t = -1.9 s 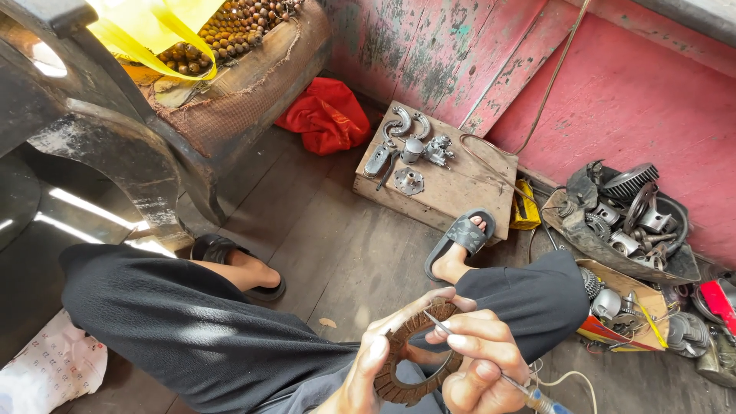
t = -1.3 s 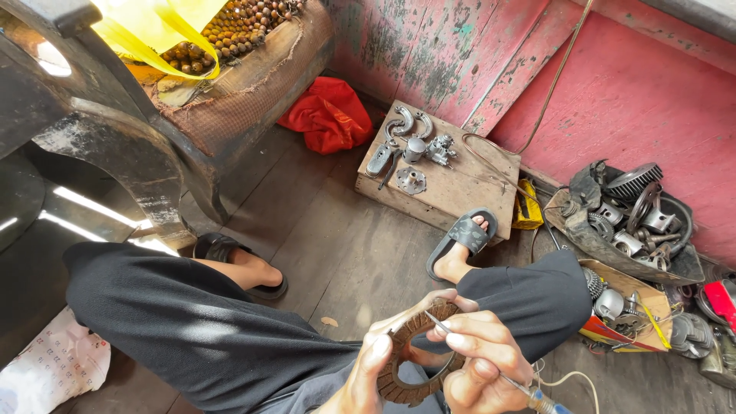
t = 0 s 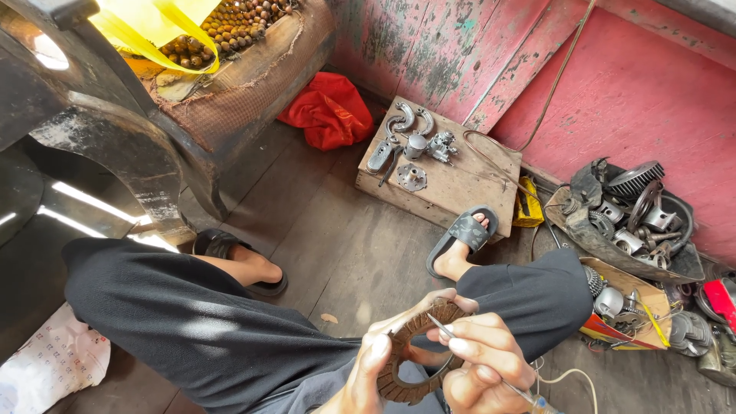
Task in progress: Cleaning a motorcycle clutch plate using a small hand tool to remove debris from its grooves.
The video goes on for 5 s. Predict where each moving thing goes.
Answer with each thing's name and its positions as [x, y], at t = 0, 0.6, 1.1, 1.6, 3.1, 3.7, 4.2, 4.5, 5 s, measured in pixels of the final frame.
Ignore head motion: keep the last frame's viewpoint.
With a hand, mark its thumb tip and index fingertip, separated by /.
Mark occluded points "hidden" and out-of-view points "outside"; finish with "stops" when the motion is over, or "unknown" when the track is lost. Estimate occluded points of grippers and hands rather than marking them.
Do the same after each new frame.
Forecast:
blue-handled screwdriver: [514, 389] [519, 377] [519, 375] [516, 383] [526, 335] [517, 346] [528, 353] stops
left hand: [387, 335]/[458, 300] [388, 334]/[453, 293] [384, 333]/[455, 297] [387, 338]/[457, 300] [414, 368]/[398, 338] [383, 330]/[436, 292] stops
right hand: [490, 358]/[466, 350] [488, 353]/[454, 334] [493, 358]/[458, 341] [495, 364]/[464, 346] [485, 318]/[446, 321] [486, 331]/[450, 324] [495, 338]/[458, 331] stops

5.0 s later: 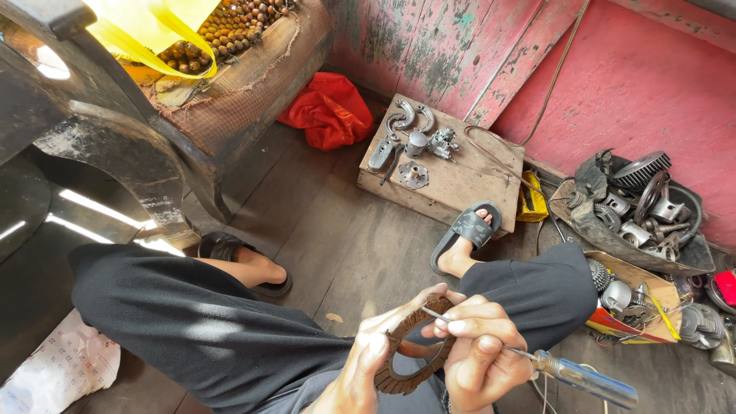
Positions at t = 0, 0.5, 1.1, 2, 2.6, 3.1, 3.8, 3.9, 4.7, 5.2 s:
brown ring-shaped clutch plate: [415, 345] [417, 343] [416, 340] [418, 339] [418, 340] [419, 339] [416, 340] [417, 340] [424, 346] [429, 337]
blue-handled screwdriver: [528, 354] [529, 349] [528, 341] [524, 329] [526, 335] [529, 329] [523, 343] [527, 341] [519, 340] [529, 344]
left hand: [386, 335]/[439, 287] [387, 329]/[439, 287] [385, 329]/[441, 285] [386, 320]/[445, 284] [387, 326]/[447, 289] [385, 324]/[449, 288] [385, 328]/[447, 288] [385, 327]/[447, 287] [397, 325]/[456, 289] [398, 322]/[454, 287]
right hand: [491, 338]/[457, 330] [491, 334]/[451, 331] [492, 332]/[453, 330] [487, 321]/[450, 329] [488, 322]/[449, 325] [494, 316]/[458, 322] [491, 328]/[450, 327] [492, 328]/[451, 328] [487, 324]/[445, 318] [498, 327]/[456, 324]

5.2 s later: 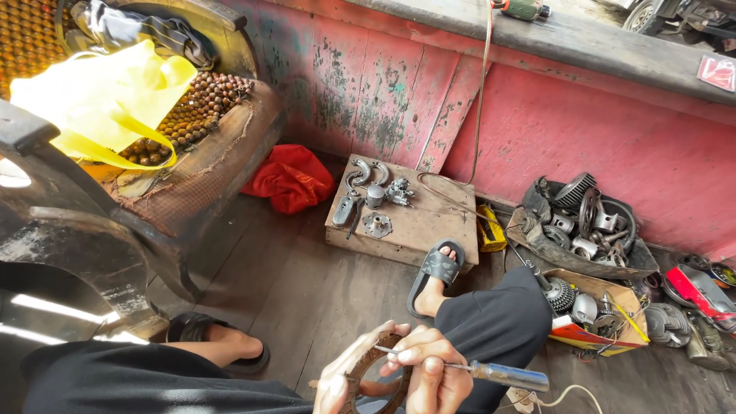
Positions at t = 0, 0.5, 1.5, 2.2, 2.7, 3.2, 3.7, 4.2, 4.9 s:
brown ring-shaped clutch plate: [377, 378] [376, 377] [378, 379] [376, 375] [371, 373] [370, 383] [358, 390] stops
blue-handled screwdriver: [462, 367] [460, 366] [466, 364] [459, 360] [460, 356] [470, 379] [459, 390] [456, 391] [458, 384]
left hand: [344, 368]/[398, 327] [344, 369]/[397, 326] [339, 370]/[394, 327] [342, 363]/[390, 324] [337, 364]/[385, 324] [328, 367]/[383, 322] [319, 380]/[381, 329] [321, 382]/[381, 332] [316, 376]/[381, 331]
right hand: [434, 356]/[401, 361] [430, 356]/[395, 364] [434, 359]/[401, 362] [428, 355]/[393, 361] [430, 357]/[398, 368] [438, 364]/[407, 357] [418, 374]/[396, 365] stops

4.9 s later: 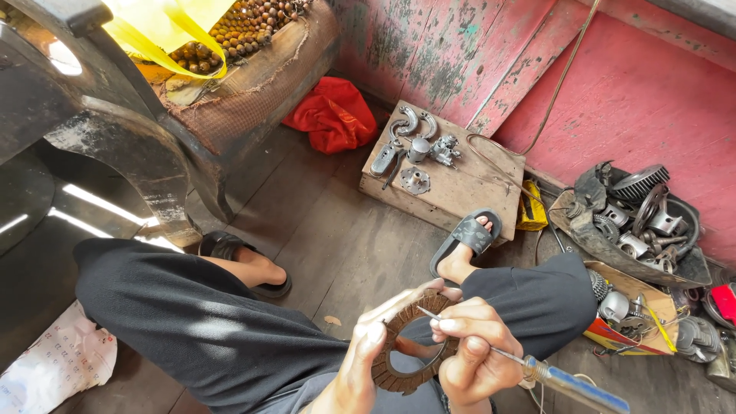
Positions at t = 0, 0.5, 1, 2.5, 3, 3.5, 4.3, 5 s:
brown ring-shaped clutch plate: [414, 343] [414, 334] [393, 294] [328, 263] [364, 218] [392, 162] [397, 150] [398, 152]
blue-handled screwdriver: [520, 360] [532, 354] [453, 298] [449, 192] [449, 176] [457, 114] [459, 112] [460, 128]
left hand: [378, 322]/[444, 288] [379, 306]/[438, 278] [364, 259]/[383, 272] [325, 264]/[323, 267] [360, 196]/[365, 205] [384, 131]/[389, 146] [387, 131]/[403, 142] [383, 130]/[420, 142]
right hand: [476, 337]/[446, 328] [496, 335]/[465, 328] [439, 286]/[420, 276] [435, 181]/[425, 176] [428, 173]/[417, 179] [432, 115]/[417, 130] [444, 114]/[430, 130] [436, 127]/[425, 141]

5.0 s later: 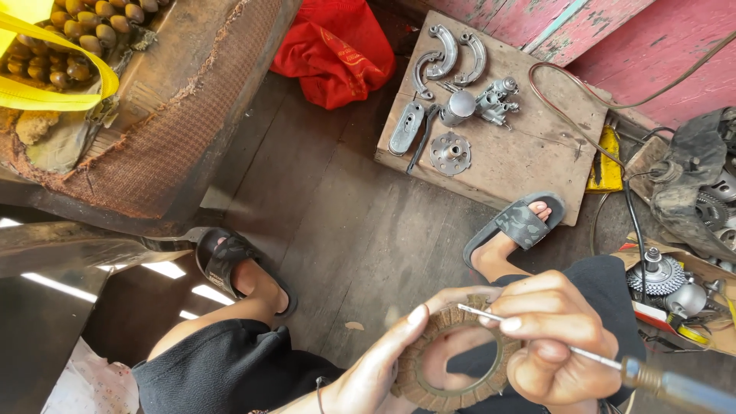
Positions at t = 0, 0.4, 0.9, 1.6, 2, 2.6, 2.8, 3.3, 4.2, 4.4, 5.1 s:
brown ring-shaped clutch plate: [457, 354] [452, 357] [451, 347] [460, 328] [455, 336] [454, 333] [454, 333] [455, 335] [455, 346] stops
blue-handled screwdriver: [609, 362] [594, 394] [587, 391] [624, 366] [599, 389] [594, 378] [598, 373] [616, 370] [608, 386] [610, 383] [614, 384]
left hand: [425, 304]/[496, 292] [420, 296]/[505, 294] [423, 289]/[504, 281] [421, 279]/[504, 236] [413, 279]/[506, 245] [416, 278]/[501, 247] [415, 275]/[499, 242] [417, 277]/[502, 247] [418, 296]/[511, 258] stops
right hand: [548, 347]/[510, 322] [535, 365]/[507, 342] [533, 357]/[491, 327] [559, 332]/[506, 303] [536, 351]/[503, 314] [535, 342]/[496, 312] [538, 342]/[495, 312] [547, 341]/[504, 317] [546, 350]/[507, 323] [543, 350]/[507, 321] [552, 350]/[514, 322]

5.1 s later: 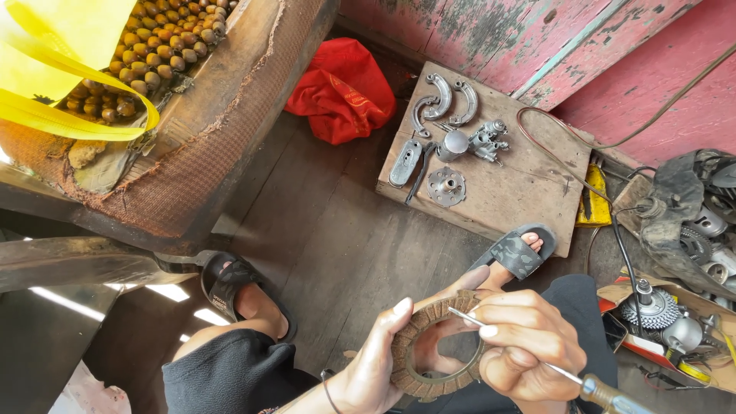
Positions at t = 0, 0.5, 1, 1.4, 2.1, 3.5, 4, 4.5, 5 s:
blue-handled screwdriver: [574, 377] [559, 367] [562, 383] [562, 387] [560, 377] [561, 372] [565, 303] [541, 263] [555, 272]
left hand: [409, 296]/[490, 270] [410, 291]/[482, 268] [409, 295]/[478, 268] [409, 297]/[483, 270] [410, 293]/[477, 266] [411, 294]/[477, 264] [419, 291]/[480, 270] [424, 291]/[487, 304] [424, 290]/[486, 287]
right hand: [521, 348]/[493, 328] [504, 345]/[477, 329] [504, 344]/[483, 324] [507, 344]/[487, 325] [502, 344]/[480, 324] [504, 343]/[478, 327] [512, 301]/[481, 307] [502, 277]/[482, 302] [511, 281]/[483, 303]

